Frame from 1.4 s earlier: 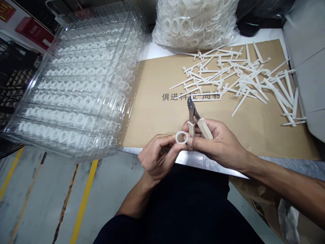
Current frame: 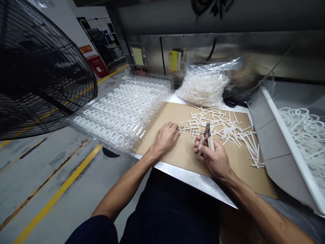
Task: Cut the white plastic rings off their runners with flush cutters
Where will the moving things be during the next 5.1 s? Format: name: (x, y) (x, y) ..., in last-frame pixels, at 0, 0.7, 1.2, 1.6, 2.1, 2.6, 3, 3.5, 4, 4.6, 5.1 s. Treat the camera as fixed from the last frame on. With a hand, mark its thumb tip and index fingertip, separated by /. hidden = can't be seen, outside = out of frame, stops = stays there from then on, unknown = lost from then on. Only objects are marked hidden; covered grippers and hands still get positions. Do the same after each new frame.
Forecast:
flush cutters with cream handles: (207, 136) (202, 137) (201, 138) (200, 141) (199, 143) (186, 158) (174, 171) (172, 173) (186, 161) (207, 141) (203, 141)
left hand: (177, 131)/(177, 130) (175, 129)/(174, 132) (178, 130)/(179, 128) (153, 120)/(155, 116) (151, 91)/(152, 89) (176, 95)/(176, 94) (224, 137)/(222, 135) (196, 131)/(193, 130) (183, 140)/(181, 136) (183, 144)/(184, 146) (181, 142)/(182, 138)
right hand: (197, 145)/(197, 139) (194, 149)/(193, 141) (194, 147)/(193, 143) (193, 149)/(191, 146) (193, 150)/(190, 147) (187, 165)/(182, 158) (182, 176)/(176, 168) (180, 177)/(175, 168) (189, 170)/(183, 160) (204, 149)/(198, 138) (205, 151)/(195, 140)

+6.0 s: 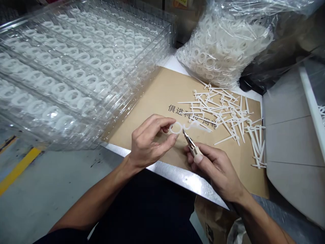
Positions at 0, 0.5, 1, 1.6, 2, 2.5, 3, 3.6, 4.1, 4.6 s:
flush cutters with cream handles: (192, 146) (192, 146) (192, 146) (192, 145) (192, 145) (192, 145) (200, 134) (201, 133) (205, 128) (209, 129)
white plastic ring: (176, 128) (176, 129) (177, 130) (178, 130) (178, 130) (178, 131) (180, 134) (186, 146) (187, 145) (183, 140)
left hand: (176, 132)/(177, 124) (176, 132)/(178, 125) (177, 132)/(177, 126) (177, 134)/(177, 127) (177, 134)/(178, 128) (178, 135)/(179, 128) (180, 138)/(181, 133) (187, 149)/(191, 145) (189, 149)/(191, 144) (183, 146)/(183, 135)
right hand: (194, 153)/(191, 162) (193, 153)/(187, 158) (192, 153)/(186, 157) (192, 151)/(187, 158) (192, 151)/(191, 162) (193, 151)/(189, 160) (197, 141)/(191, 144) (186, 142)/(190, 139) (192, 140)/(192, 138) (195, 139)/(195, 137)

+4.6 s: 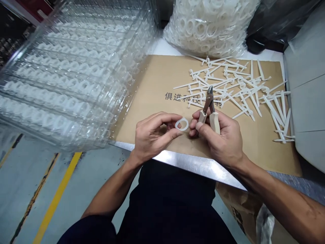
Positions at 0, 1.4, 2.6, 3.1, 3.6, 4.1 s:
flush cutters with cream handles: (209, 108) (200, 113) (205, 107) (205, 107) (207, 104) (183, 122)
white plastic ring: (182, 125) (180, 129) (188, 133) (188, 133) (180, 129) (172, 124)
left hand: (183, 131)/(180, 120) (186, 139)/(180, 133) (186, 141)/(191, 126) (185, 140)/(188, 126) (179, 137)/(178, 121) (178, 135)/(166, 117)
right hand: (196, 122)/(194, 120) (187, 131)/(188, 125) (192, 126)/(191, 123) (194, 124)/(190, 123) (204, 120)/(194, 115) (187, 135)/(187, 113)

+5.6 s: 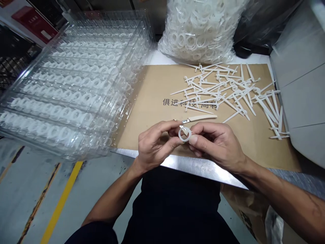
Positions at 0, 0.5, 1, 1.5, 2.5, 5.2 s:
flush cutters with cream handles: (190, 123) (190, 123) (190, 123) (190, 123) (186, 129) hidden
white plastic ring: (185, 134) (184, 134) (185, 134) (78, 171) hidden hidden
left hand: (184, 140)/(183, 125) (182, 141)/(178, 127) (184, 143)/(181, 129) (85, 168)/(68, 158) (117, 19)/(119, 17) outside
right hand: (187, 137)/(190, 145) (185, 141)/(191, 148) (186, 140)/(189, 147) (192, 138)/(192, 139) (192, 140)/(184, 131) unknown

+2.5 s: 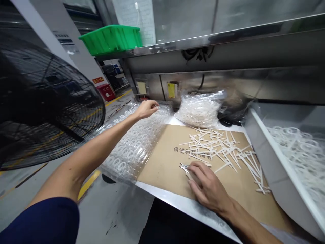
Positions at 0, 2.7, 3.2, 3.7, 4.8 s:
flush cutters with cream handles: (187, 170) hidden hidden (181, 177) (200, 156)
white plastic ring: hidden outside outside hidden (173, 170)
white plastic runner with a second ring: hidden outside outside hidden (179, 159)
left hand: (158, 109)/(159, 107) outside outside unknown

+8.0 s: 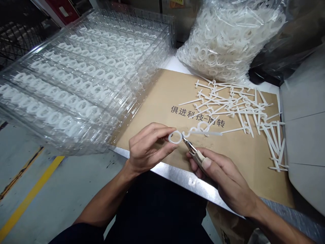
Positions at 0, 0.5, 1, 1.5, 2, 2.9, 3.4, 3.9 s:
flush cutters with cream handles: (194, 152) (194, 152) (193, 148) (193, 148) (192, 148) (203, 137) (202, 138) (205, 141)
white plastic ring: (175, 137) (176, 138) (173, 137) (173, 137) (173, 137) (191, 155) (189, 155) (189, 158)
white plastic runner with a second ring: (202, 129) (205, 130) (247, 160) stops
left hand: (179, 142)/(177, 131) (180, 143)/(177, 132) (178, 144)/(174, 130) (177, 145)/(173, 130) (178, 145)/(173, 131) (190, 165)/(195, 151) (181, 156)/(189, 148) (181, 158)/(187, 150)
right hand: (201, 156)/(190, 164) (199, 157)/(190, 166) (198, 154)/(189, 162) (198, 153)/(188, 163) (198, 154)/(188, 163) (192, 156)/(190, 148) (193, 156)/(191, 151) (196, 163)/(197, 158)

